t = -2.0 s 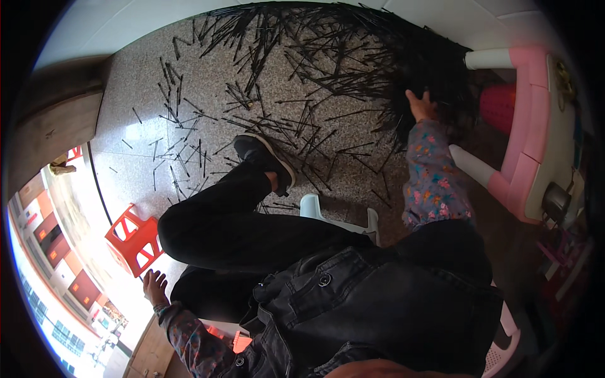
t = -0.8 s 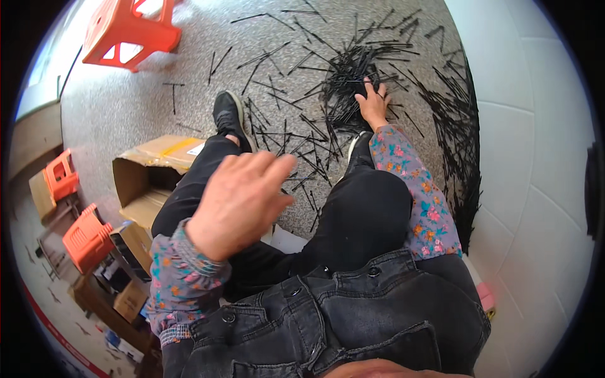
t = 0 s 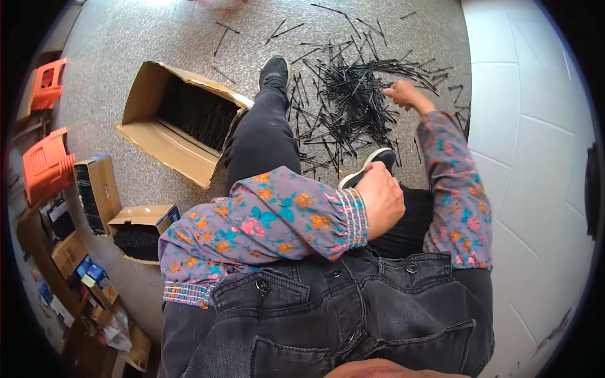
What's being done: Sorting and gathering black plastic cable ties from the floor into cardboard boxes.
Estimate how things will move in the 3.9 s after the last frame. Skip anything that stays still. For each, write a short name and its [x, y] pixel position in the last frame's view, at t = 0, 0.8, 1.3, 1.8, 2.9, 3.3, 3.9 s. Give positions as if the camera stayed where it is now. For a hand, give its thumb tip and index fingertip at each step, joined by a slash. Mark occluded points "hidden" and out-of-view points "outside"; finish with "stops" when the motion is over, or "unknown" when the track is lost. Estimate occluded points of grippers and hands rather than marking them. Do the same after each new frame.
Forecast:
bundle of black cable ties: hidden [365, 100] [419, 99] [439, 118] [426, 108] [418, 102] [434, 110]
left hand: [386, 205]/[379, 199] [381, 217]/[374, 204] [378, 181]/[374, 169] [419, 84]/[403, 70] [444, 95]/[440, 102] [423, 36]/[441, 57] [390, 28]/[402, 33]
right hand: [384, 95]/[391, 99] [365, 108]/[374, 106] [411, 99]/[407, 100] [431, 116]/[417, 114] [410, 117]/[399, 121] [404, 116]/[396, 119] [423, 102]/[412, 113]

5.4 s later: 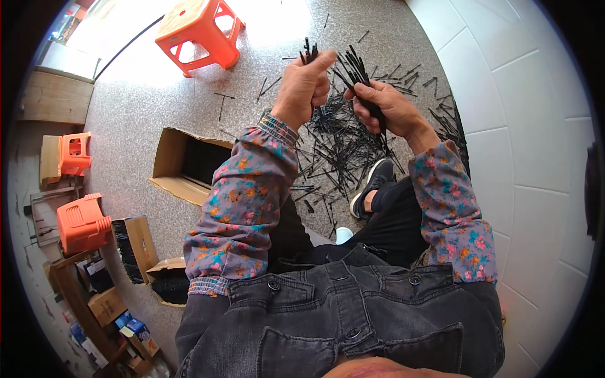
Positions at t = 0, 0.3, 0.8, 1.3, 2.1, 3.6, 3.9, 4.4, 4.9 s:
small bundle of black cable ties: [310, 71] [322, 73] [332, 74] [279, 71] [306, 71] [312, 79] [295, 75] [300, 86] [309, 75]
left hand: [328, 55]/[329, 63] [351, 75]/[347, 69] [356, 74]/[351, 74] [281, 44]/[289, 48] [330, 56]/[335, 60] [340, 71]/[338, 74] [310, 56]/[311, 61] [306, 59]/[312, 67] [339, 76]/[335, 77]
right hand: [358, 86]/[350, 98] [359, 88]/[348, 93] [347, 95]/[343, 98] [359, 86]/[345, 88] [352, 93]/[342, 101] [356, 91]/[348, 94] [358, 88]/[347, 87] [364, 84]/[349, 85] [357, 92]/[346, 76]

